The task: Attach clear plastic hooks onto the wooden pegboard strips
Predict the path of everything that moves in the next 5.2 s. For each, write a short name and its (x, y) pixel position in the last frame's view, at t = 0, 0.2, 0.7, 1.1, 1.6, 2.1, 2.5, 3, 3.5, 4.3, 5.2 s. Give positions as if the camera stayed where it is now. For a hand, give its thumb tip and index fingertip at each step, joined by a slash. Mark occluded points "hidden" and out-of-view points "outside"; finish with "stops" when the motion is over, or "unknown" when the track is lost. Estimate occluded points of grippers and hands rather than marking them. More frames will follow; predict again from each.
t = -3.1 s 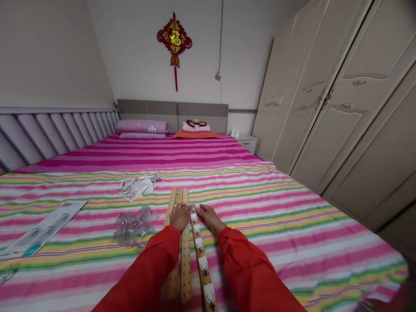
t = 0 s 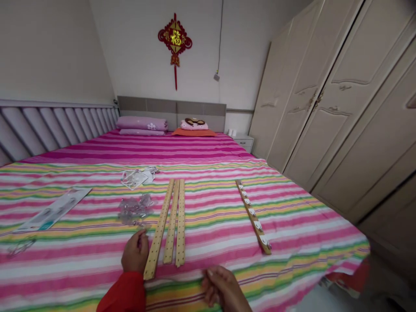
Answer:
wooden pegboard strip: (181, 218) (181, 219) (187, 221) (194, 223) stops
clear plastic hook: hidden hidden hidden hidden hidden (141, 235) (139, 231) (136, 232) (186, 258) (200, 277) (199, 263)
left hand: (144, 235)/(146, 231) (144, 235)/(146, 231) (144, 236)/(146, 231) (144, 236)/(146, 232) (136, 234)/(135, 232) (150, 228)/(140, 228) (142, 233)/(138, 232) (136, 237)/(131, 235) (178, 265)/(178, 264) (195, 265)/(197, 253) (196, 247)/(196, 261)
right hand: (209, 268)/(207, 275) (186, 256)/(184, 265) (191, 256)/(190, 268) (199, 261)/(197, 274) (209, 256)/(203, 266) (208, 260)/(203, 267) (208, 262)/(203, 269) (211, 264)/(207, 268) (204, 251)/(196, 252) (205, 282)/(203, 275) (199, 260)/(205, 257)

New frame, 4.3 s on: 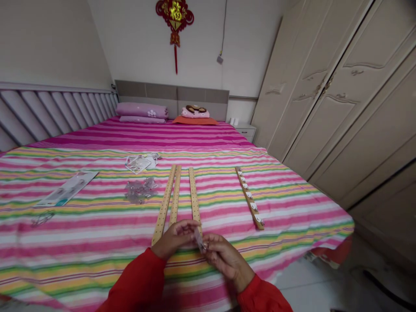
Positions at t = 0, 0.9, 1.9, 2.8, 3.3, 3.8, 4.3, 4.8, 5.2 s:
clear plastic hook: (200, 242) (199, 234) (198, 233) (193, 229) stops
clear plastic hook: hidden hidden hidden hidden hidden (136, 203) (135, 200) (169, 213) (188, 217)
left hand: (196, 233)/(198, 226) (197, 222)/(197, 233) (198, 223)/(195, 233) (192, 215)/(191, 231) (189, 218)/(193, 235) (146, 202)/(141, 205) (141, 205)/(139, 209) (165, 217)/(163, 220) (185, 223)/(184, 225)
right hand: (204, 246)/(203, 242) (200, 232)/(205, 230) (202, 223)/(207, 233) (193, 217)/(198, 229) (191, 217)/(197, 230) (197, 216)/(201, 231) (202, 217)/(205, 231) (190, 216)/(191, 223) (191, 217)/(193, 220)

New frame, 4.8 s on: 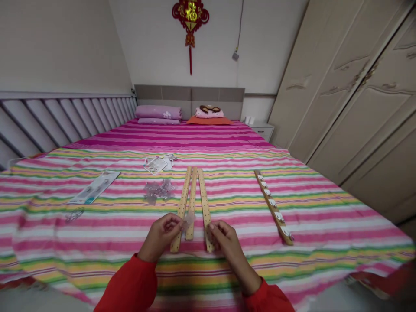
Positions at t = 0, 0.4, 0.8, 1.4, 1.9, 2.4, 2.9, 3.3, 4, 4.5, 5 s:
clear plastic hook: (188, 220) (209, 226) (213, 219) (208, 217) stops
left hand: (184, 224)/(182, 226) (205, 232)/(204, 234) (208, 216)/(206, 213) (204, 217)/(204, 213) (204, 219)/(208, 212) (204, 219)/(209, 216) (204, 219)/(207, 218) (204, 220)/(207, 215) (166, 199)/(164, 199) (164, 199)/(163, 199) (168, 202)/(165, 203)
right hand: (210, 224)/(210, 231) (212, 226)/(212, 229) (217, 214)/(217, 216) (210, 213)/(211, 214) (209, 212)/(211, 215) (209, 213)/(212, 216) (211, 216)/(207, 209) (209, 218)/(203, 213) (213, 213)/(209, 213) (213, 213)/(210, 215) (213, 214)/(210, 216)

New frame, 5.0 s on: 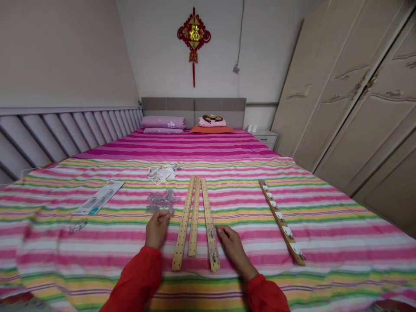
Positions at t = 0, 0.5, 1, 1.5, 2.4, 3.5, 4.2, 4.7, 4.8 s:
clear plastic hook: (168, 211) (204, 232) (210, 228) (211, 219) (209, 213) stops
left hand: (171, 213)/(168, 214) (197, 231)/(200, 231) (205, 228)/(206, 228) (209, 217)/(208, 215) (206, 217)/(209, 215) (207, 216)/(209, 219) (204, 217)/(208, 211) (202, 215)/(203, 207) (203, 216)/(203, 206)
right hand: (217, 227)/(214, 229) (214, 223)/(213, 229) (212, 231)/(213, 230) (214, 215)/(213, 213) (211, 208)/(210, 207) (210, 209)/(208, 207) (209, 209)/(209, 209) (213, 207)/(211, 213) (212, 208)/(210, 214)

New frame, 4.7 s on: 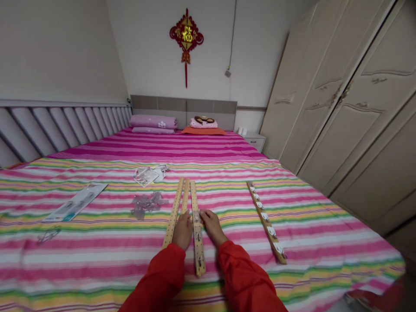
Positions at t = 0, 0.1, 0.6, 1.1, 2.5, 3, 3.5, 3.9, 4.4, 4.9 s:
wooden pegboard strip: (196, 222) (197, 222) (200, 229) stops
clear plastic hook: (196, 218) (197, 218) (199, 225) (202, 232) stops
clear plastic hook: hidden hidden hidden hidden (192, 216) (202, 211) stops
left hand: (189, 219)/(191, 210) (190, 219)/(191, 208) (194, 224)/(197, 213) (169, 209)/(174, 205) (192, 214)/(190, 215) (203, 208)/(200, 208) (202, 208)/(199, 209) (201, 208)/(200, 209) (201, 208)/(199, 209) (199, 211)/(201, 206)
right hand: (201, 210)/(199, 216) (200, 211)/(198, 217) (203, 218)/(201, 222) (206, 219)/(204, 221) (210, 216)/(209, 219) (205, 208)/(206, 211) (205, 208)/(207, 209) (204, 209)/(206, 209) (203, 209)/(206, 209) (203, 210)/(204, 206)

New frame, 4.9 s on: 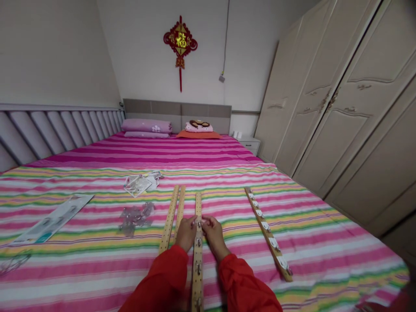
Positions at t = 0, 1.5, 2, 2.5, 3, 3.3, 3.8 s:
wooden pegboard strip: (198, 244) (199, 256) (200, 253) stops
clear plastic hook: (198, 223) (199, 234) stops
clear plastic hook: hidden hidden hidden (128, 225) (129, 224) (137, 223) (149, 229)
left hand: (196, 223)/(198, 217) (201, 234)/(202, 235) (134, 228)/(131, 226) (128, 228)/(125, 231) (129, 230)/(127, 231) (134, 229)/(131, 231) (150, 234)/(144, 233)
right hand: (200, 221)/(201, 216) (200, 228)/(197, 235) (202, 229)/(198, 230) stops

